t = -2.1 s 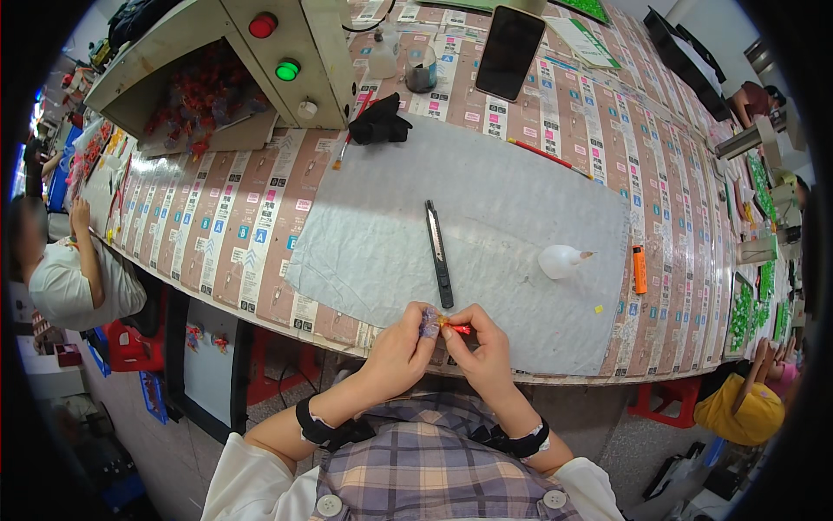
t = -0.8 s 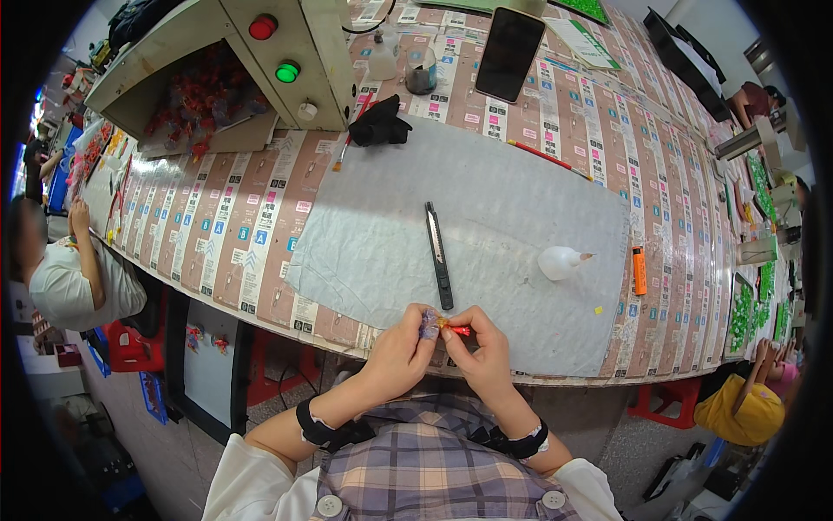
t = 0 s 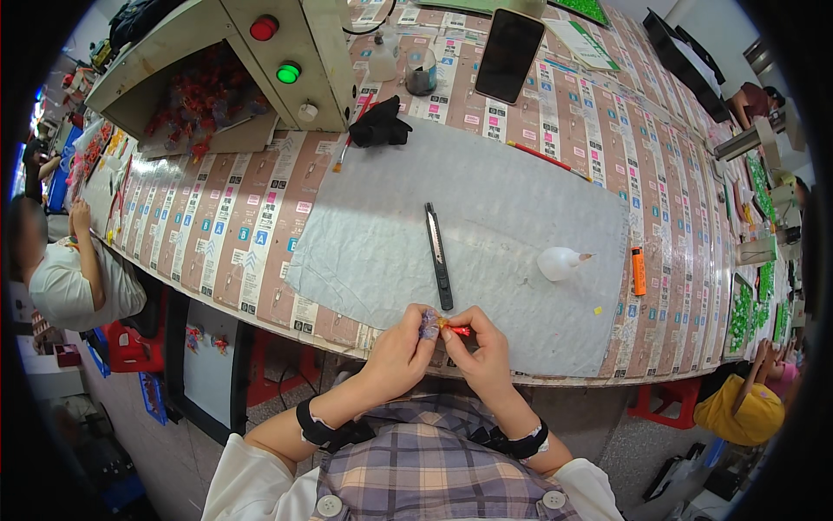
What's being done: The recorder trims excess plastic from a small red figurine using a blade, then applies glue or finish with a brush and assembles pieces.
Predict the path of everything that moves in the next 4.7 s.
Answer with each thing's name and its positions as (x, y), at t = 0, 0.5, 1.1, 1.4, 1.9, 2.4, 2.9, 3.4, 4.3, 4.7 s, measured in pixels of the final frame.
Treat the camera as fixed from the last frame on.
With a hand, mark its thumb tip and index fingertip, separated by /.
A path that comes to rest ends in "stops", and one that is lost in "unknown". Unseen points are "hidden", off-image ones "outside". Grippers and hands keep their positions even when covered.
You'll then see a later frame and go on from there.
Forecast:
small white glue bottle: (560, 264) (560, 264) (560, 264) (560, 264) (560, 264) (560, 264) (560, 264) (560, 264) (580, 235) (573, 219)

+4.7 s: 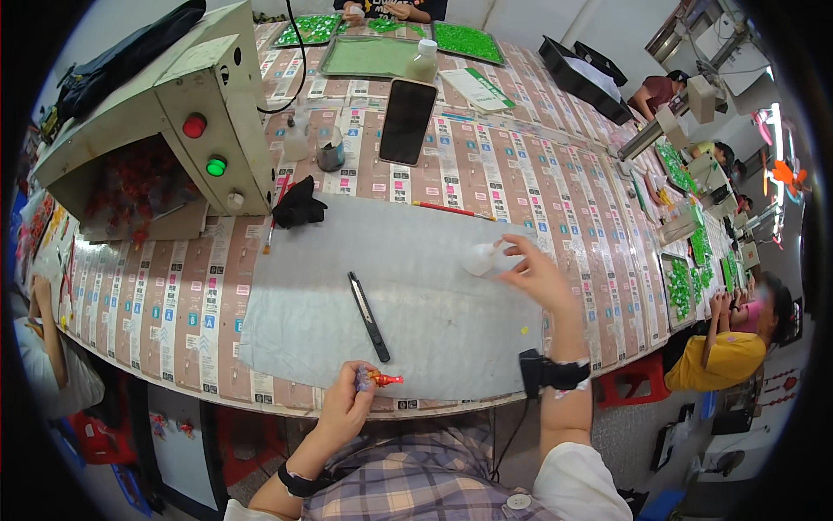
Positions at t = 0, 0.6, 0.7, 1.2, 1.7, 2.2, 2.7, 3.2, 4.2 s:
red figurine with translucent purple base: (377, 379) (370, 377) (369, 376) (395, 385) (397, 387) (399, 389) (398, 387) (395, 385) (397, 398)
red paintbrush with yellow end: (453, 211) (454, 212) (470, 204) (494, 366) (464, 400) (467, 399) (473, 387) (451, 385) (436, 390)
left hand: (369, 384)/(368, 371) (362, 380)/(364, 369) (362, 380)/(364, 369) (387, 391)/(387, 374) (386, 399)/(388, 376) (387, 397)/(388, 377) (388, 390)/(387, 380) (391, 393)/(392, 385) (388, 409)/(393, 379)
right hand: (499, 265)/(502, 245) (474, 218)/(477, 211) (483, 214)/(486, 208) (492, 371)/(479, 367) (413, 400)/(422, 397) (406, 398)/(419, 397) (435, 377)/(434, 365) (417, 372)/(411, 372) (407, 375)/(402, 368)

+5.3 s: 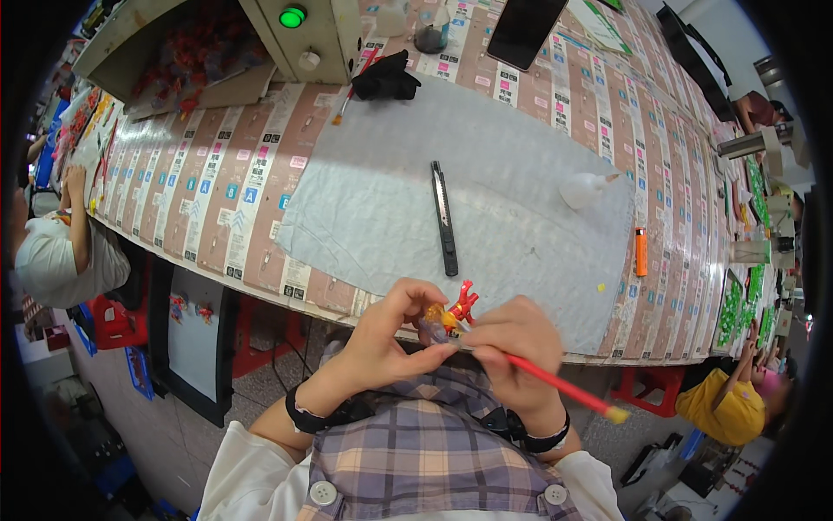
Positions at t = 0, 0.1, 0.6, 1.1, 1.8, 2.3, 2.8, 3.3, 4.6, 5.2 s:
red figurine with translucent purple base: (450, 315) (452, 316) (447, 312) (448, 313) (433, 307) (431, 308) (433, 315) (435, 319) stops
red paintbrush with yellow end: (536, 373) (542, 366) (518, 340) (522, 338) (557, 323) (559, 297) (517, 325) (482, 350) (526, 358) (507, 329)
left hand: (450, 350)/(441, 299) (448, 347)/(440, 295) (439, 343)/(435, 298) (448, 349)/(437, 286) (441, 336)/(425, 284) (442, 340)/(424, 288) (443, 348)/(425, 295) (444, 347)/(438, 265) (458, 356)/(436, 257) (460, 353)/(432, 254)
right hand: (465, 349)/(472, 344) (472, 347)/(476, 342) (474, 315)/(471, 311) (484, 311)/(473, 306) (486, 310)/(488, 311) (488, 286)/(492, 293) (470, 298)/(468, 299) (451, 331)/(453, 313) (475, 347)/(466, 337) (466, 315)/(468, 302)

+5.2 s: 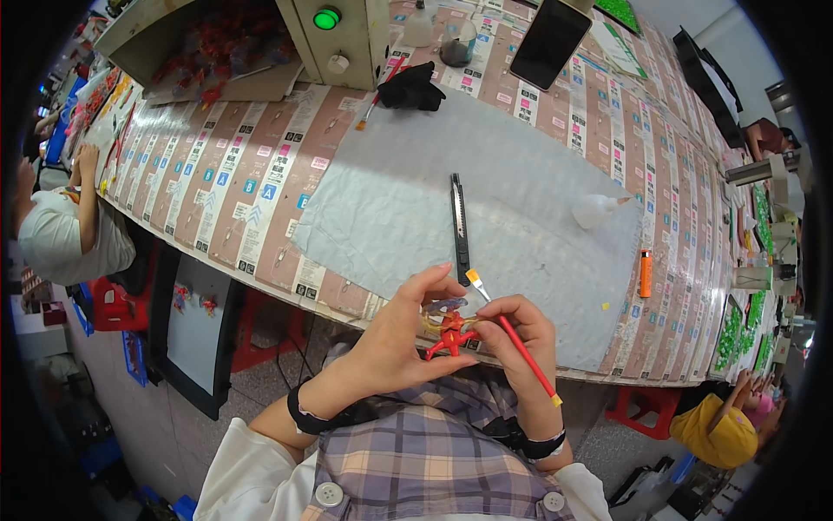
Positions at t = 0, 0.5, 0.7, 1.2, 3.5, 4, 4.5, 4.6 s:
red figurine with translucent purple base: (450, 331) (452, 330) (453, 331) (454, 328) (457, 332) (447, 329) (432, 315) (433, 315)
red paintbrush with yellow end: (515, 340) (545, 338) (540, 382) (561, 363) (516, 337) (528, 343) (503, 333) (505, 334)
left hand: (469, 361)/(450, 263) (463, 366)/(447, 265) (463, 361)/(446, 267) (462, 356)/(453, 276) (460, 368)/(447, 267) (456, 365)/(437, 259) (455, 348)/(411, 243) (456, 350)/(412, 245)
right hand: (477, 325)/(479, 312) (509, 323)/(504, 310) (494, 362)/(490, 349) (500, 338)/(503, 338) (481, 316)/(487, 307) (497, 319)/(494, 308) (461, 326)/(461, 310) (461, 328)/(461, 313)

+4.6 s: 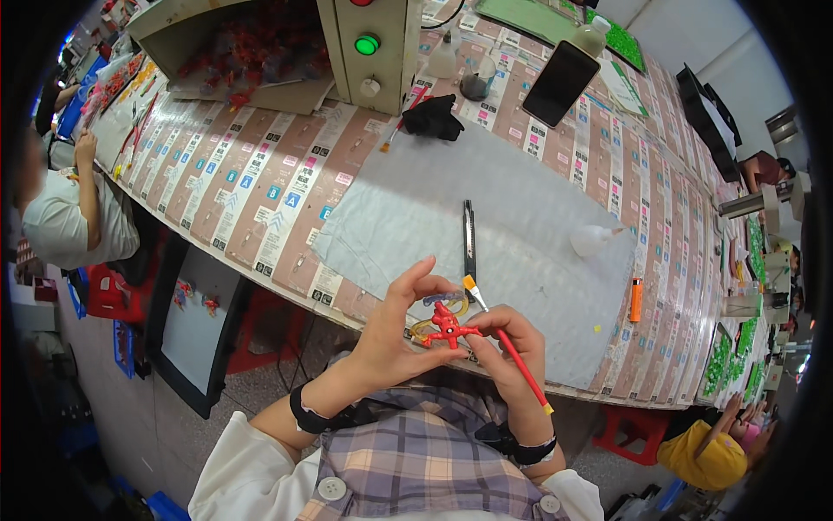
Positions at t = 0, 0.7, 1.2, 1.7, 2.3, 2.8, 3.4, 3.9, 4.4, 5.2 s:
red figurine with translucent purple base: (444, 324) (448, 323) (447, 323) (451, 322) (453, 303) (439, 284) (441, 270) (427, 274) (434, 280) (464, 298)
red paintbrush with yellow end: (508, 344) (511, 347) (532, 351) (537, 339) (489, 326) (478, 306) (464, 280) hidden hidden hidden
right hand: (468, 337)/(468, 323) (476, 338)/(477, 322) (499, 335)/(488, 331) (503, 323)/(505, 313) (464, 314)/(469, 307) (493, 283)/(487, 272) (496, 290)/(478, 292) (494, 295)/(477, 297) (488, 287)/(484, 278) (468, 306)/(471, 300)

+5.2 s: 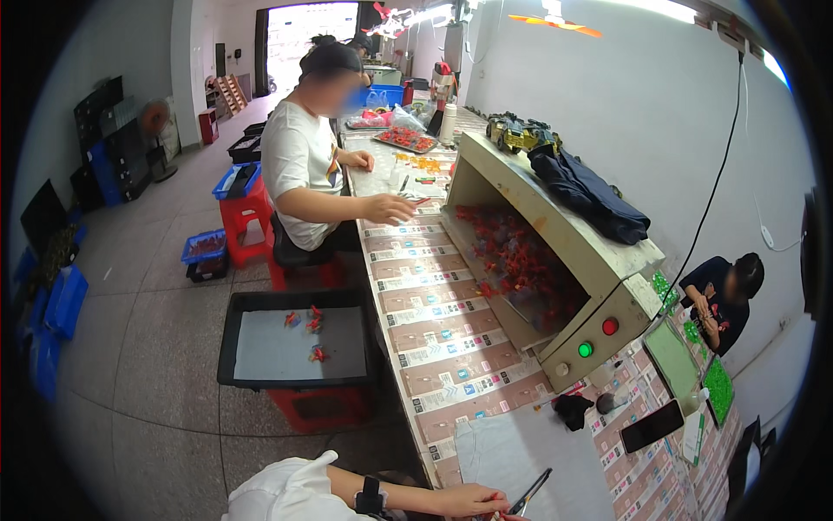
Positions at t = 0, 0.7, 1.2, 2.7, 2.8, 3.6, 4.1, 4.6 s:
red figurine with translucent purple base: (496, 516) (504, 510) (493, 494) (354, 388) (349, 379) (381, 330) (523, 304) hidden
left hand: (500, 515)/(503, 509) outside/(517, 494) (492, 520)/(512, 492) (346, 372)/(354, 380) (340, 366)/(350, 372) (383, 314)/(383, 310) (531, 290)/(535, 289) (566, 307)/(569, 302)
right hand: (499, 520)/(504, 518) (510, 520)/(513, 519) (507, 514)/(509, 515) (531, 520)/(546, 511) outside/(545, 512) outside/(525, 513) outside outside

